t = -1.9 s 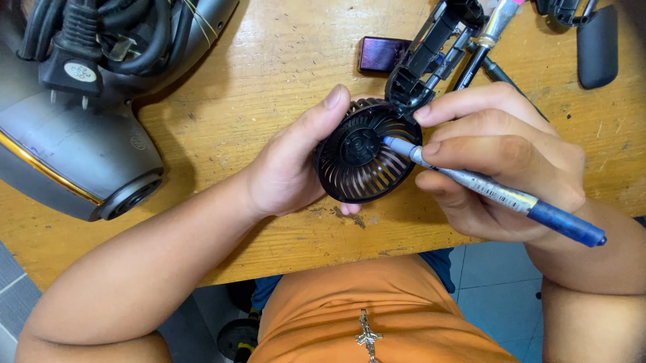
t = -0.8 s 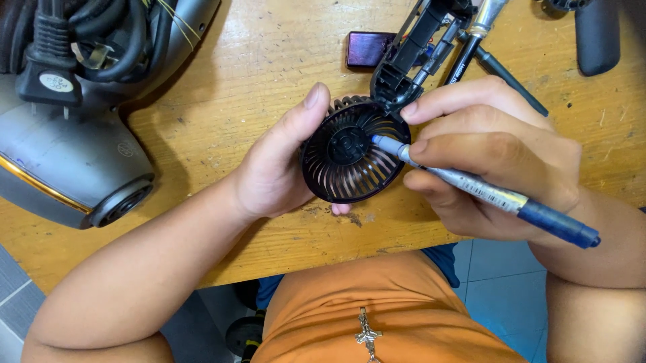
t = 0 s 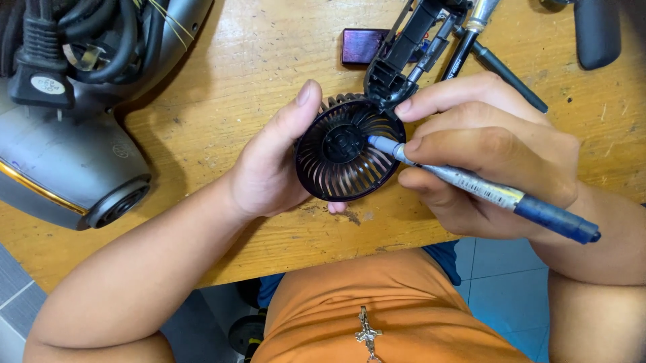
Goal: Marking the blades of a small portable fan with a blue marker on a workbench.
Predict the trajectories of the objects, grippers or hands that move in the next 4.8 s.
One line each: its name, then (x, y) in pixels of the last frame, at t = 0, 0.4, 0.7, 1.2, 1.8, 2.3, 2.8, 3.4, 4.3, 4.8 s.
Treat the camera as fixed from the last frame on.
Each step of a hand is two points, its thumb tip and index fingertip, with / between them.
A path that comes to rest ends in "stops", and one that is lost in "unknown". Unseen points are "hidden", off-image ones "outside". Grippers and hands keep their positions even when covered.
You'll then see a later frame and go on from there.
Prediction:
left hand: (314, 87)/(388, 147) (315, 89)/(388, 148) (314, 89)/(389, 148) (313, 87)/(387, 152) (314, 85)/(382, 160) (312, 86)/(383, 154) (314, 85)/(383, 155) (312, 82)/(386, 153) (311, 83)/(386, 149) (313, 83)/(390, 144)

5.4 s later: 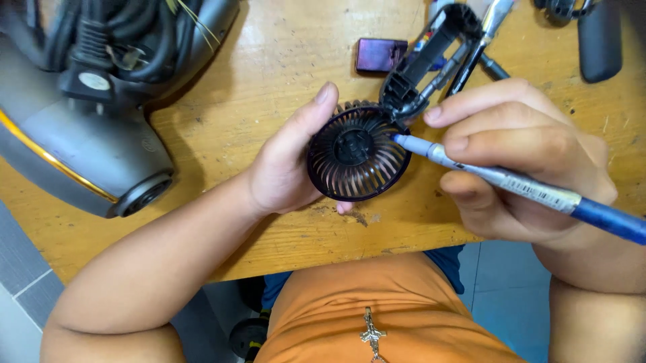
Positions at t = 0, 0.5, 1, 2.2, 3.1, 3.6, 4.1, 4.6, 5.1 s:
black fan grille with handle frame: (354, 146) (365, 163) (349, 114) (349, 129) (352, 125) stops
blue and silver marker: (525, 187) (491, 141) (491, 124) (482, 187) (456, 180) (462, 178) (463, 175) (461, 177) (468, 173)
left hand: (333, 87)/(397, 155) (367, 100)/(397, 174) (285, 96)/(337, 12) (310, 77)/(396, 80) (311, 81)/(394, 70) stops
right hand: (450, 179)/(460, 147) (442, 145)/(454, 116) (451, 110)/(459, 95) (419, 182)/(431, 157) (402, 174)/(413, 152) (406, 170)/(417, 148) (405, 165)/(418, 147) (405, 170)/(415, 148) (413, 162)/(423, 143)

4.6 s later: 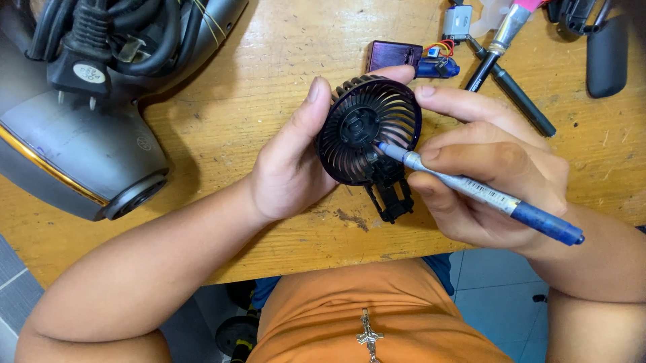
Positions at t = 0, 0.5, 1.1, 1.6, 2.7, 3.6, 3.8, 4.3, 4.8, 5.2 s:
black fan grille with handle frame: (361, 129) (362, 129) (361, 133) (361, 135) (362, 137) (362, 146) stops
blue and silver marker: (478, 191) (487, 187) (487, 191) (494, 190) (488, 194) (505, 199) stops
left hand: (323, 83)/(408, 76) (323, 83)/(409, 77) (321, 81)/(409, 79) (321, 83)/(409, 87) (323, 78)/(415, 98) (333, 80)/(403, 144) (333, 80)/(403, 146) (334, 82)/(410, 123) stops
right hand: (419, 181)/(430, 158) (428, 173)/(440, 153) (427, 175)/(439, 159) (432, 175)/(450, 156) (428, 181)/(444, 155) (441, 186)/(454, 167) (434, 187)/(447, 168) (433, 188)/(444, 168) (436, 186)/(452, 168) (434, 188)/(450, 165)

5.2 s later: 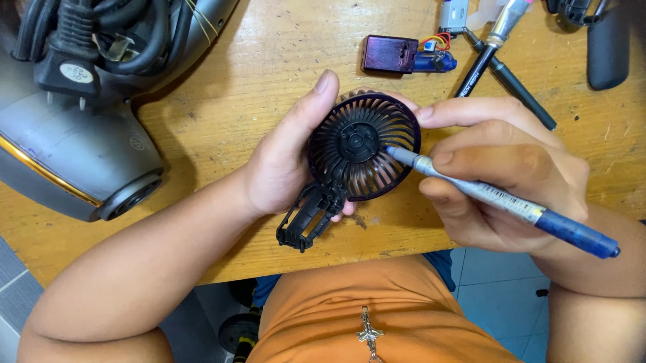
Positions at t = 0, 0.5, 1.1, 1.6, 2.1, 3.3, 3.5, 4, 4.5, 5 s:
black fan grille with handle frame: (357, 143) (359, 144) (358, 146) (364, 161) (380, 171) (377, 108) stops
blue and silver marker: (501, 199) (501, 197) (500, 197) (546, 163) (490, 106) (560, 178) (541, 180) (517, 177) (512, 180) (521, 182)
left hand: (328, 78)/(410, 117) (331, 79)/(410, 116) (336, 79)/(414, 119) (347, 109)/(417, 128) (371, 113)/(393, 174) (319, 96)/(365, 38) (317, 96)/(363, 39) (317, 98)/(364, 41) (315, 99)/(364, 43) (319, 100)/(368, 46)
right hand: (430, 184)/(447, 161) (431, 180)/(449, 157) (433, 184)/(451, 158) (510, 165)/(499, 144) (439, 151)/(458, 89) (504, 169)/(494, 138) (463, 161)/(482, 140) (449, 160)/(457, 138) (447, 163)/(454, 143) (452, 161)/(462, 142)

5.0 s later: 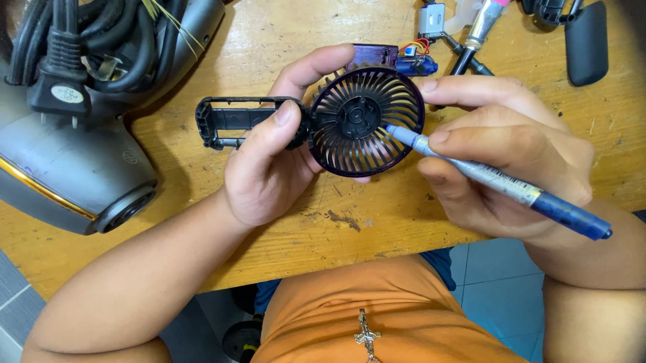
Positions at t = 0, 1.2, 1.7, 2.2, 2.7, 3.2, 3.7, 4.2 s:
black fan grille with handle frame: (356, 118) (365, 140) (363, 124) (361, 124) (359, 130) stops
blue and silver marker: (497, 179) (528, 177) (517, 169) (506, 164) (497, 164) (515, 176) (496, 175) (499, 174)
left hand: (299, 109)/(348, 55) (321, 99)/(358, 87) (310, 86)/(345, 73) (325, 79)/(357, 63) (325, 86)/(358, 64) (321, 95)/(355, 77) stops
right hand: (431, 162)/(440, 143) (456, 169)/(449, 153) (446, 161)/(446, 141) (439, 153)/(444, 145) (436, 157)/(437, 143) (452, 175)/(447, 156) (432, 173)/(430, 156) (434, 165)/(437, 149)

